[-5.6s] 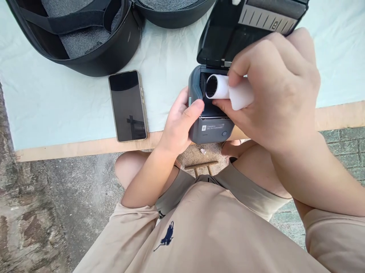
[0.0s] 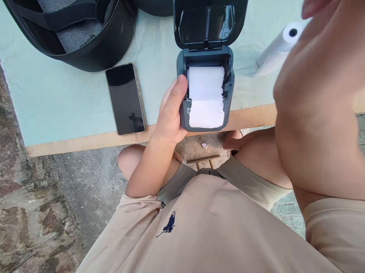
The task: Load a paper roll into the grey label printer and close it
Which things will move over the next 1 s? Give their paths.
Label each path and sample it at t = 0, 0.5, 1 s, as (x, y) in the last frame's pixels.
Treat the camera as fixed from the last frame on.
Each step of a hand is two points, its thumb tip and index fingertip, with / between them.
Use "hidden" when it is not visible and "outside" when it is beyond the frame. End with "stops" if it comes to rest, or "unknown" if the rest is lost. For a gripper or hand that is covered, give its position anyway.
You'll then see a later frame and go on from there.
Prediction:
thin paper roll with wide black core: (206, 83) (215, 86) (336, 56)
left hand: (180, 70)/(205, 73) (197, 74)/(205, 78) (179, 74)/(205, 76)

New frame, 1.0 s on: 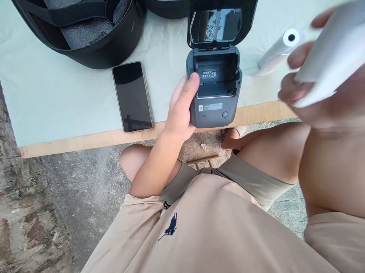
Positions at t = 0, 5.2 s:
thin paper roll with wide black core: (334, 53) (255, 79)
left hand: (192, 70)/(216, 72) (201, 58)/(223, 61)

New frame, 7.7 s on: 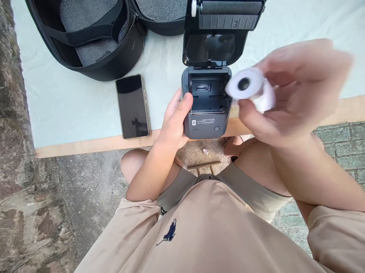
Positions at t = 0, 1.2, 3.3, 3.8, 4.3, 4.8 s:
thick white paper roll with narrow core: (250, 89) (206, 98) (207, 134) (211, 132) (210, 129) (210, 124)
left hand: (189, 87)/(203, 87) (203, 103)/(195, 86) (200, 102)/(201, 87) (208, 106)/(208, 90) (181, 86)/(202, 94) (180, 82)/(206, 88)
right hand: (234, 96)/(243, 66) (207, 125)/(204, 113) (223, 115)/(221, 108) (226, 114)/(224, 112) (225, 115)/(225, 102) (226, 110)/(237, 92)

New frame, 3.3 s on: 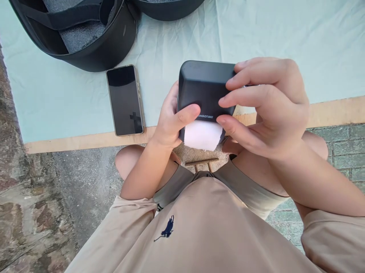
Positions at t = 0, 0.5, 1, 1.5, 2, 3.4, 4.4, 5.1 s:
grey label printer: (205, 100) (209, 100) (209, 99) (210, 97) (210, 99) (208, 100) (204, 97) (213, 106)
thick white paper roll with narrow core: (203, 134) (208, 132) (208, 129) (207, 123) (210, 96) (313, 58) (293, 55) (293, 55)
left hand: (197, 99)/(199, 82) (205, 104)/(206, 85) (177, 80)/(200, 89) (176, 75)/(204, 82) (186, 87)/(199, 91) (187, 85)/(200, 85) (173, 76)/(199, 80) (181, 85)/(205, 80)
right hand: (221, 114)/(220, 106) (225, 112)/(223, 110) (224, 114)/(225, 99) (225, 108)/(238, 88) unknown

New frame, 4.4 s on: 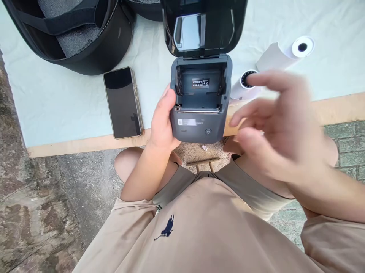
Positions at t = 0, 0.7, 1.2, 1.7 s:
grey label printer: (200, 99) (209, 108) (220, 104) (219, 105)
left hand: (168, 78)/(195, 81) (175, 89)/(201, 82) (125, 117)/(102, 98) (133, 120)/(109, 98)
right hand: (230, 143)/(243, 83) (222, 123)/(230, 63) (233, 122)/(240, 62) (231, 125)/(244, 59)

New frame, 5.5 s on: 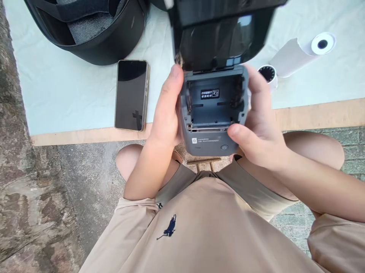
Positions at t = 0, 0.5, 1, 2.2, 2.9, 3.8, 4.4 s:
grey label printer: (213, 110) (210, 110) (196, 85) (197, 78) (198, 84) (205, 90) (203, 88)
thin paper roll with wide black core: (266, 77) (266, 77) (266, 77) (266, 77) (260, 67) (210, 80) (204, 83)

